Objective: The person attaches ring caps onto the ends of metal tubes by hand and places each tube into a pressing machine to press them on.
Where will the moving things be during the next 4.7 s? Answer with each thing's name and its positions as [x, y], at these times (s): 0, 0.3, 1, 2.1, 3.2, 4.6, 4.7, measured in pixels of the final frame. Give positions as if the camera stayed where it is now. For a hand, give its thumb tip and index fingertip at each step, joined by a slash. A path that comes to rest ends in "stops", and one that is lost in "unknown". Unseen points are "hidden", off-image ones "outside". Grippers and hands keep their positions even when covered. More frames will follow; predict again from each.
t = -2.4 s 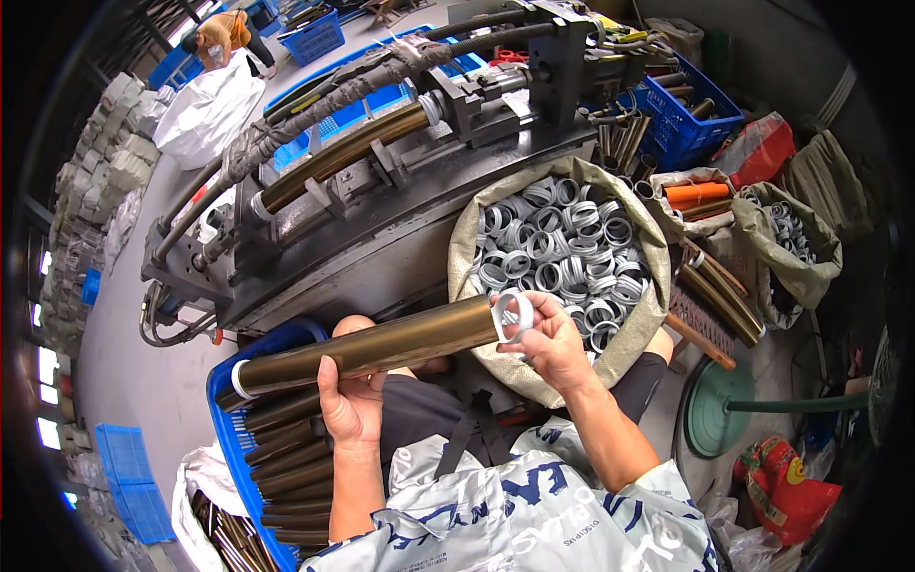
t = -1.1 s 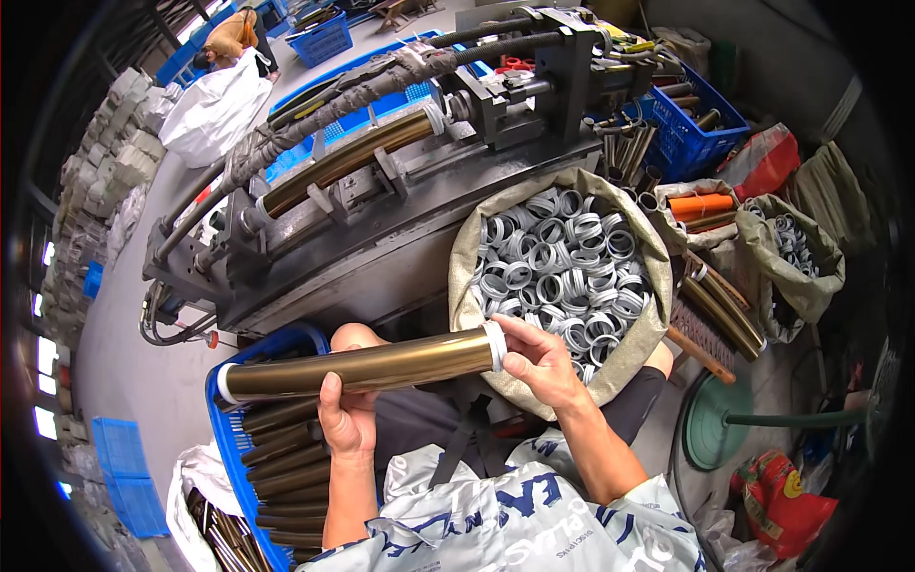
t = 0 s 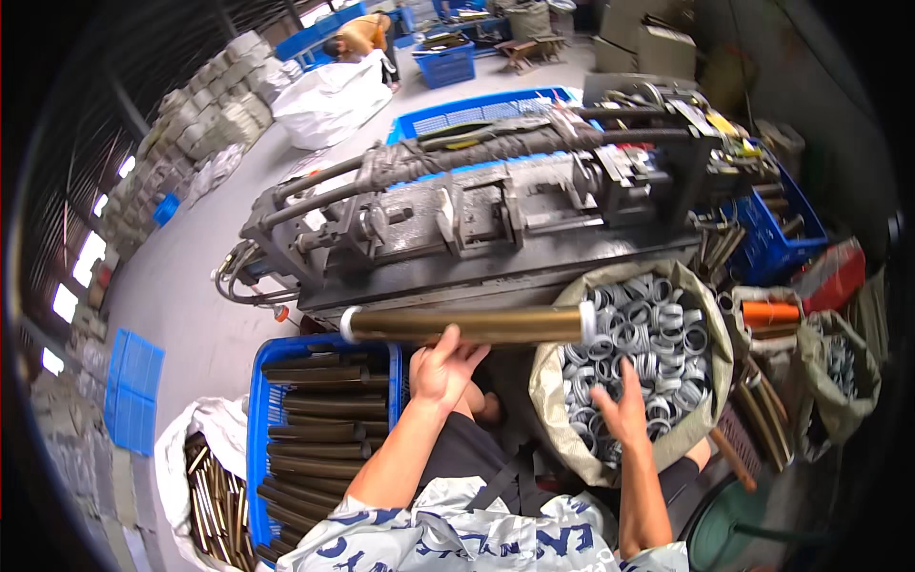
bronze metal tube: [466, 325] [459, 192] stops
bronze metal tube: hidden hidden hidden [298, 383] [405, 366] [427, 338] [381, 346]
grey ring cap: [588, 322] [571, 173] [559, 182] stops
grey ring cap: hidden hidden hidden hidden [587, 385] [458, 275] [324, 233]
left hand: [445, 327]/[463, 321] [452, 183]/[461, 187] [456, 187]/[459, 200] [356, 382]/[346, 372] [410, 378]/[414, 340] [435, 393]/[428, 344] [405, 366]/[396, 325]
right hand: [596, 392]/[626, 360] [568, 408]/[587, 381] [567, 406]/[586, 381] [583, 397]/[606, 366] [618, 380]/[583, 373] [596, 374]/[611, 349] [582, 382]/[600, 362]

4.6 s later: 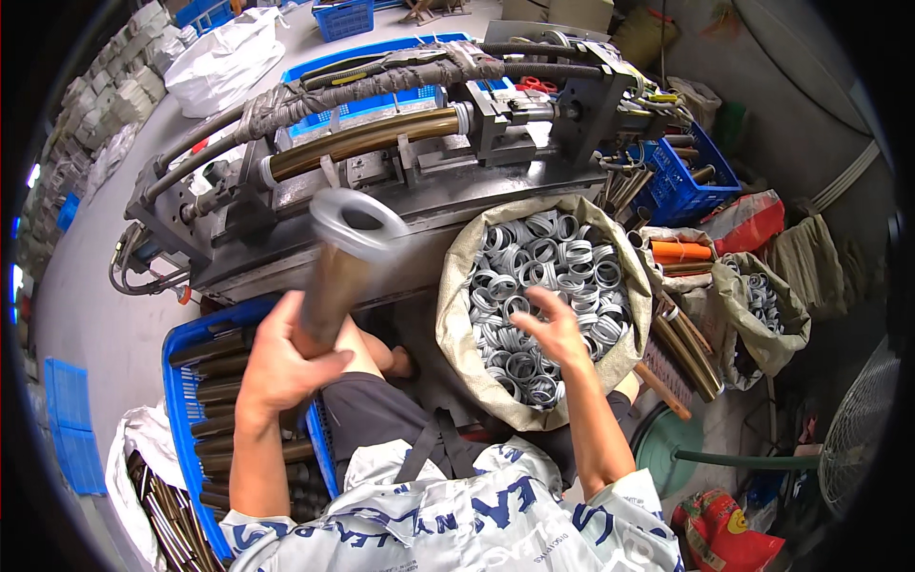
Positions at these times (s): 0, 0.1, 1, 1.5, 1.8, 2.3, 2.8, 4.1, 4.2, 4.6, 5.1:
bronze metal tube: [329, 293] [279, 308] [356, 336] [361, 343] [365, 330] [364, 241] [364, 136] stops
bronze metal tube: hidden hidden hidden hidden hidden hidden hidden hidden hidden [234, 356] [231, 326]
grey ring cap: [359, 223] [216, 191] [222, 353] [221, 347] [232, 336] [237, 271] hidden [265, 172] stops
grey ring cap: hidden hidden [494, 320] [500, 337] [494, 323] [487, 218] [467, 105] [462, 118] stops
left hand: [345, 355]/[331, 300] [308, 327]/[295, 282] [299, 339]/[327, 320] [317, 346]/[331, 326] [318, 335]/[342, 318] [326, 256]/[339, 245] [356, 122]/[367, 137] [320, 262]/[310, 257] [275, 309]/[269, 297] [250, 359]/[250, 354] [240, 333]/[226, 309]
right hand: [514, 319]/[527, 293] [499, 329]/[516, 307] [492, 342]/[498, 302] [499, 356]/[496, 309] [498, 350]/[493, 296] [552, 320]/[583, 285] [550, 320]/[578, 283] [562, 311]/[591, 276] [560, 305]/[592, 271] [575, 312]/[594, 296] [564, 323]/[572, 298]

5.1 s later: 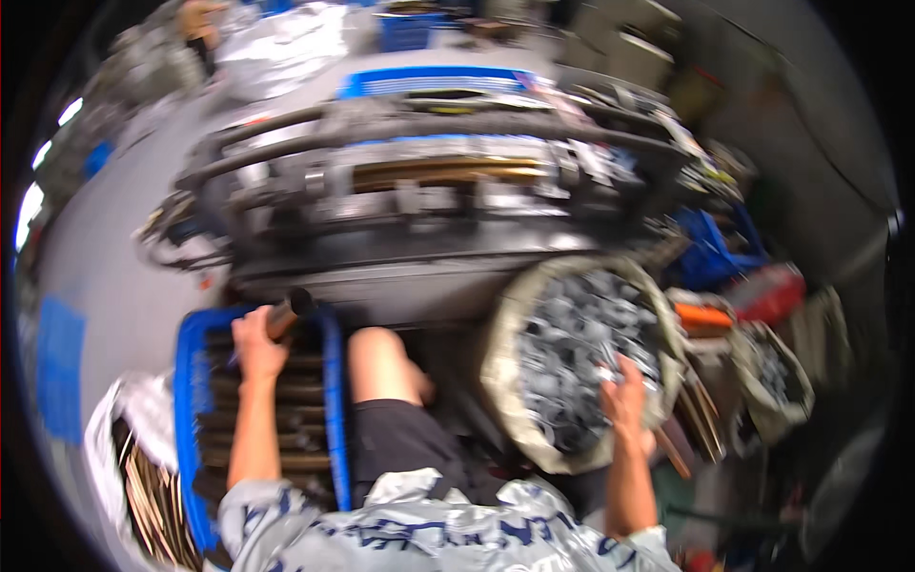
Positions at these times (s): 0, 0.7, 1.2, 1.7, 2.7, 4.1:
bronze metal tube: [272, 326] [443, 383] [429, 386] [460, 349] [429, 372] [443, 164]
grey ring cap: hidden [581, 387] [567, 392] [504, 306] [264, 345] [312, 171]
grey ring cap: hidden [590, 375] [579, 384] [581, 381] [554, 385] [578, 170]
grey ring cap: hidden [593, 420] [586, 431] [605, 417] [571, 424] hidden
left hand: [279, 335]/[270, 308] [457, 402]/[474, 360] [456, 410]/[471, 366] [444, 387]/[444, 333] [368, 361]/[396, 347] [437, 155]/[436, 155]
right hand: [603, 379]/[614, 357] [591, 394]/[573, 366] [560, 412]/[563, 366] [614, 383]/[558, 374] [551, 398]/[552, 361] [576, 377]/[587, 376]

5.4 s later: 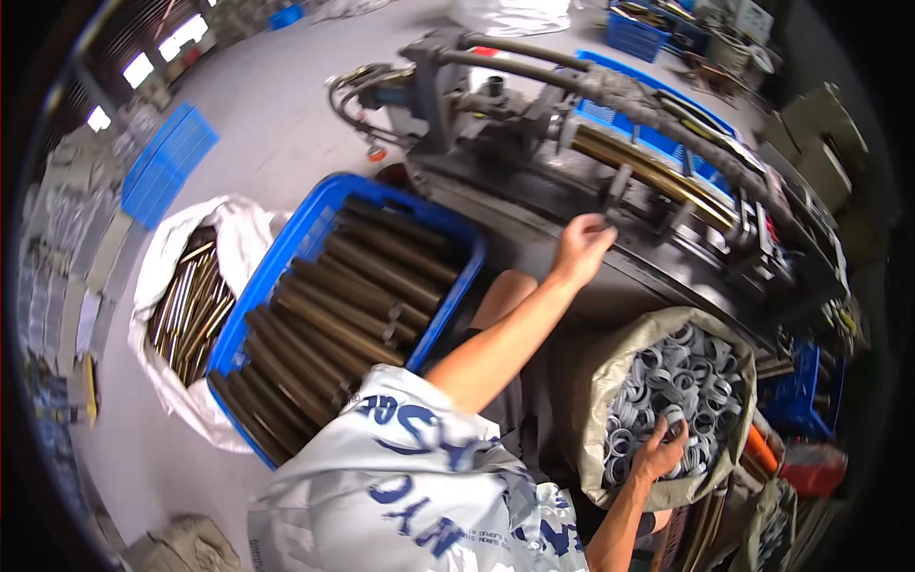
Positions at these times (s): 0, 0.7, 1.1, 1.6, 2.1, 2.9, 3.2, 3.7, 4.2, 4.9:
bronze metal tube: hidden [329, 361] [492, 331] [514, 350] [499, 350] [518, 347] [547, 357] [521, 306] [516, 291] [525, 302]
grey ring cap: hidden hidden [644, 405] [623, 422] [611, 419] [624, 404] [617, 362] [422, 197] [401, 201] [408, 196]
grey ring cap: hidden hidden hidden hidden hidden hidden hidden [650, 410] [626, 395] [626, 392]
left hand: [611, 233]/[601, 219] [321, 329]/[277, 322] [522, 367]/[561, 320] [558, 391]/[621, 365] [540, 398]/[604, 376] [563, 388]/[621, 365] [572, 404]/[623, 357] [505, 236]/[517, 247] [492, 231]/[506, 240] [501, 244]/[515, 246]
right hand: [665, 422]/[684, 421] [669, 419]/[690, 412] [665, 426]/[657, 385] [611, 446]/[656, 398] [615, 439]/[638, 401] [629, 409]/[666, 373] [642, 423]/[670, 407] [672, 440]/[677, 393] [617, 418]/[658, 383] [634, 404]/[649, 379]

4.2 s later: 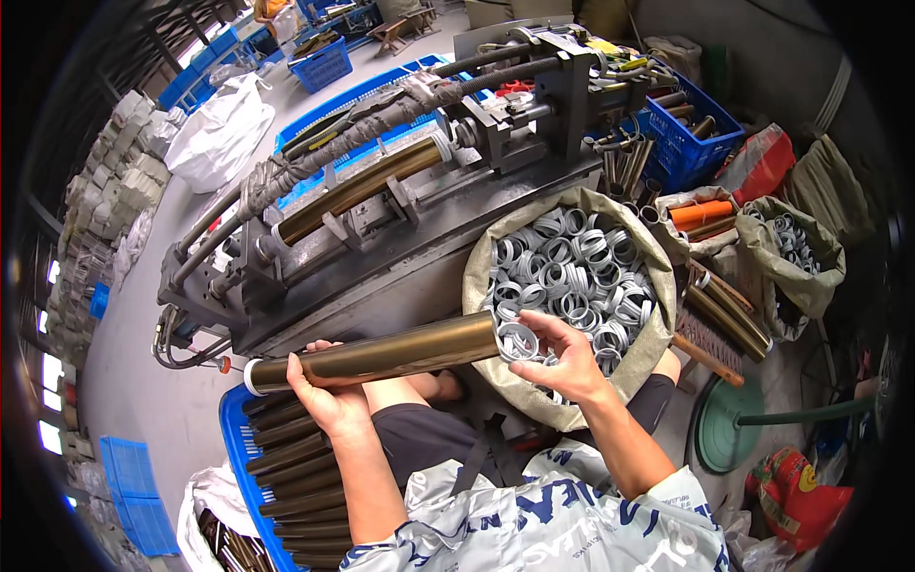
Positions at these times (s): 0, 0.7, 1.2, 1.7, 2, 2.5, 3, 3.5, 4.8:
bronze metal tube: [375, 356] [383, 358] [368, 278] [353, 194] [366, 189] [361, 194] [349, 202] [363, 188] [363, 188]
bronze metal tube: hidden hidden hidden hidden hidden hidden hidden [305, 507] [403, 400]
grey ring cap: [253, 378] [253, 370] [273, 318] [262, 237] [274, 240] [272, 245] [270, 250] [281, 237] [281, 237]
grey ring cap: [516, 342] [512, 340] [463, 243] [447, 155] [458, 146] [450, 148] [432, 156] [444, 145] [444, 145]
left hand: [292, 354]/[308, 348] [306, 355]/[318, 345] [337, 288]/[356, 274] [346, 185]/[359, 189] [403, 179]/[395, 167] [407, 211]/[369, 176] [396, 224]/[367, 182] [298, 486]/[277, 489] [378, 424]/[382, 387]
right hand: [515, 371]/[523, 312] [512, 351]/[511, 318] [545, 355]/[559, 325] [543, 349]/[553, 322] [553, 347]/[563, 321] [551, 343]/[577, 301] [549, 338]/[570, 303] [570, 321]/[581, 304] [530, 385]/[525, 329]

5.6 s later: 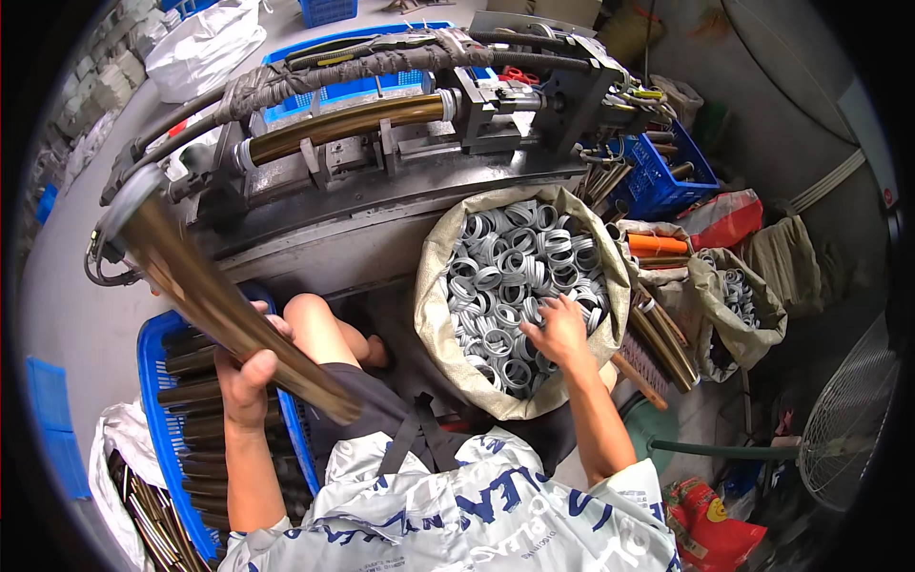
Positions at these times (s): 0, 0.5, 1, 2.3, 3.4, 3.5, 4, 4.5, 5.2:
bronze metal tube: [229, 315] [327, 348] [338, 340] [325, 346] [363, 149] [358, 103] [342, 125] stops
grey ring cap: [131, 200] [189, 327] [221, 362] [194, 361] [217, 182] [221, 146] [233, 161] [236, 160] [255, 150]
grey ring cap: hidden [545, 306] [502, 319] [455, 327] [494, 133] [479, 89] [446, 106] stops
left hand: [267, 359]/[260, 303] [280, 345]/[305, 318] [294, 341]/[319, 324] [289, 349]/[319, 337] [323, 149]/[340, 144] [327, 96]/[342, 98] [330, 114]/[339, 126] [335, 115]/[342, 127] [330, 265]/[317, 253]
right hand: [526, 326]/[540, 309] [523, 318]/[532, 310] [488, 330]/[495, 299] [450, 361]/[457, 306] [486, 338]/[505, 312] [483, 336]/[502, 310] [483, 333]/[499, 310] [484, 335]/[500, 312] [491, 340]/[513, 305]

